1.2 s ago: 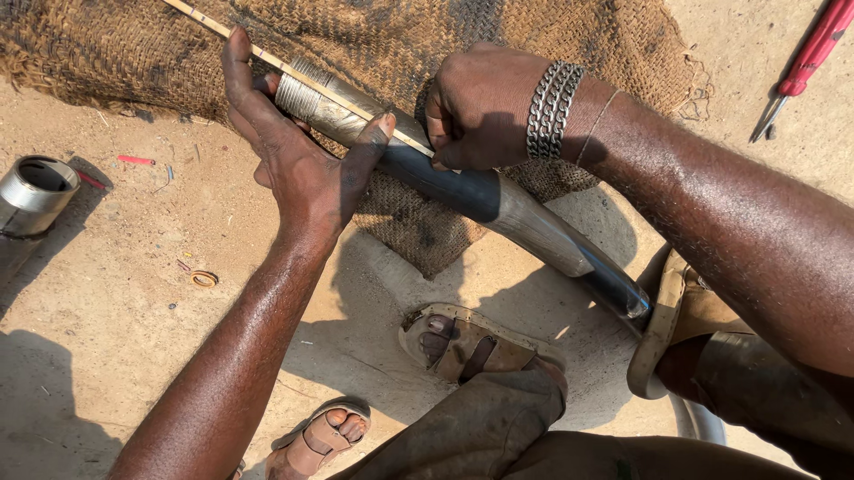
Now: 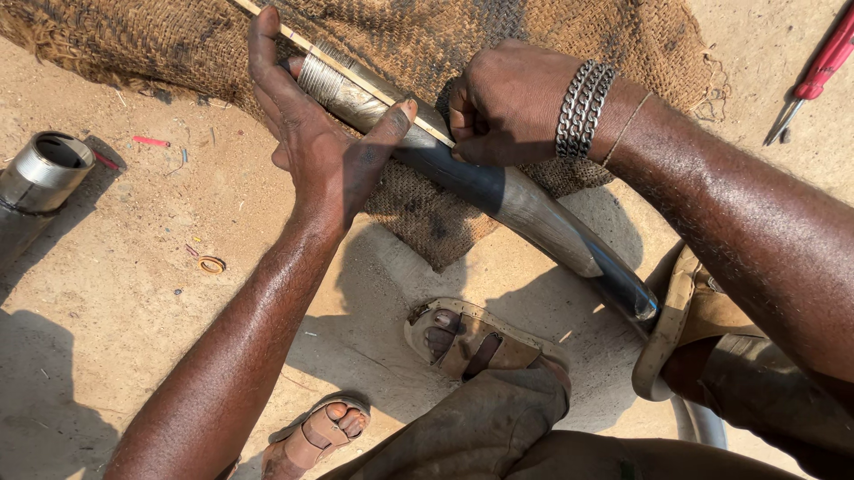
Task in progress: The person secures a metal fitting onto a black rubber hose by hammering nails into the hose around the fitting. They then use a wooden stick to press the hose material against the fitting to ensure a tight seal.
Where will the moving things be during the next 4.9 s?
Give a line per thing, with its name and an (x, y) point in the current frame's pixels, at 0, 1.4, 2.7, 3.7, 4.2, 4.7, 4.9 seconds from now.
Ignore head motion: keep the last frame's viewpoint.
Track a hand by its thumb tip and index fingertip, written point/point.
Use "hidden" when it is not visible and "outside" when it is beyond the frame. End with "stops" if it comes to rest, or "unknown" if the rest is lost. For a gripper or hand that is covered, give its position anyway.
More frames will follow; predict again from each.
thin wooden stick: (342, 69) (312, 47) (316, 54) (336, 69) (368, 79) (378, 88) (380, 85)
black rubber hose with threaded metal fitting: (494, 191) (460, 192) (461, 193) (484, 196) stops
left hand: (406, 113)/(267, 35) (393, 110)/(245, 25) (393, 105)/(242, 21) (398, 109)/(257, 35) (402, 112)/(266, 49) (400, 113)/(273, 55) (402, 112)/(270, 47)
right hand: (461, 150)/(481, 139) (450, 146)/(467, 131) (449, 145)/(457, 126) (498, 133)/(500, 123) (500, 146)/(513, 145) (501, 152)/(517, 151) (502, 155)/(516, 153)

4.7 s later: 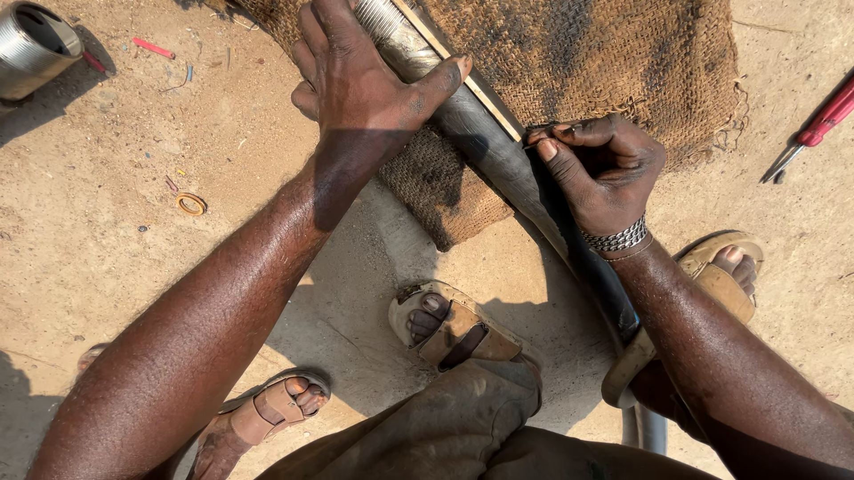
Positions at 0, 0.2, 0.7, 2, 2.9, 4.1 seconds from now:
thin wooden stick: (438, 48) (438, 46) (443, 49) (431, 37) (443, 49) (404, 9)
right hand: (547, 141)/(564, 143) (548, 144)/(564, 144) (555, 131)/(570, 133) (542, 132)/(560, 135) (528, 137)/(544, 148) (511, 144)/(518, 145)

